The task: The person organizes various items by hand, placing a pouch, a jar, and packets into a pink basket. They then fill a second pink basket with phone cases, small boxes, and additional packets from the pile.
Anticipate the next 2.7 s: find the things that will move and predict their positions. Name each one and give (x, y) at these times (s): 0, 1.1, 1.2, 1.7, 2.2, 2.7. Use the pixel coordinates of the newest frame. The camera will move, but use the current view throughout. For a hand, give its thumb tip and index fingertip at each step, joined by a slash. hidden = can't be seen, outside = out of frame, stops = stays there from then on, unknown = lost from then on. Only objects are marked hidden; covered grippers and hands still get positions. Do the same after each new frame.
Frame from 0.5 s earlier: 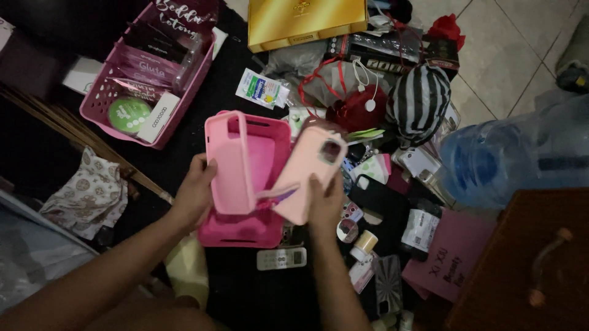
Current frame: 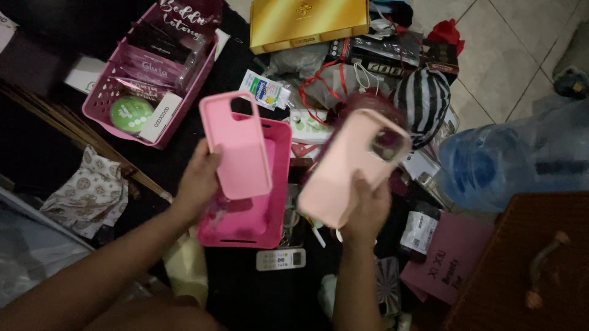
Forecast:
pink phone case: (237, 145) hidden hidden (260, 170) (265, 161) (278, 166)
peach and maroon phone case stack: (353, 165) (254, 187) (252, 185) (242, 168) (249, 160) (265, 164)
left hand: (218, 149)/(225, 142) (251, 177)/(257, 170) (250, 176)/(256, 170) (263, 184)/(246, 148) (260, 168)/(250, 143) (274, 172)/(266, 149)
right hand: (356, 173)/(369, 157) (256, 186)/(284, 160) (253, 193)/(285, 162) (249, 204)/(269, 156) (264, 208)/(258, 203) (247, 216)/(259, 200)

